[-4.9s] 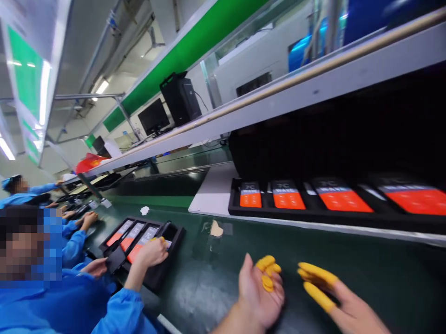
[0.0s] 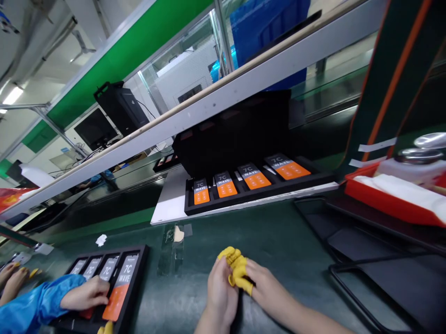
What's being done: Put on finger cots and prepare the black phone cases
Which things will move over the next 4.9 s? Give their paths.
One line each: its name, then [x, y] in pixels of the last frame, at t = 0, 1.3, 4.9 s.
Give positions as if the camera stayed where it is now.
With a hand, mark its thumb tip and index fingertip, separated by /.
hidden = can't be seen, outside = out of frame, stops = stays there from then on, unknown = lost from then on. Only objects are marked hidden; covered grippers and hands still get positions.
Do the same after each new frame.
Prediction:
left hand: [226, 255]/[231, 252] [236, 265]/[236, 264] [238, 261]/[228, 275]
right hand: [237, 278]/[237, 283] [243, 270]/[239, 275] [247, 285]/[243, 271]

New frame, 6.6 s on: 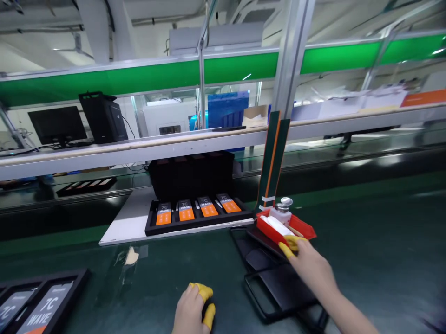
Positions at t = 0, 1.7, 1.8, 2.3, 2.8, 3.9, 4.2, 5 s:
black phone case: [280, 289] [210, 268] [208, 280] [197, 311] [224, 296] [229, 294] stops
black phone case: [265, 241] [249, 308] [230, 307] [215, 316] [212, 309] stops
black phone case: [314, 315] [314, 315] [314, 315] [314, 315] [314, 315] [237, 257] [237, 255] [246, 251]
left hand: [206, 301]/[211, 292] [196, 266]/[196, 264] [200, 272]/[201, 270] [189, 270]/[190, 281] [187, 262]/[189, 263] [191, 269]/[193, 264] stops
right hand: [281, 246]/[281, 242] [240, 265]/[240, 269] [222, 270]/[221, 274] [197, 278]/[193, 275] [231, 279]/[228, 260] [236, 252]/[246, 239] [244, 245]/[242, 235] [244, 256]/[249, 238]

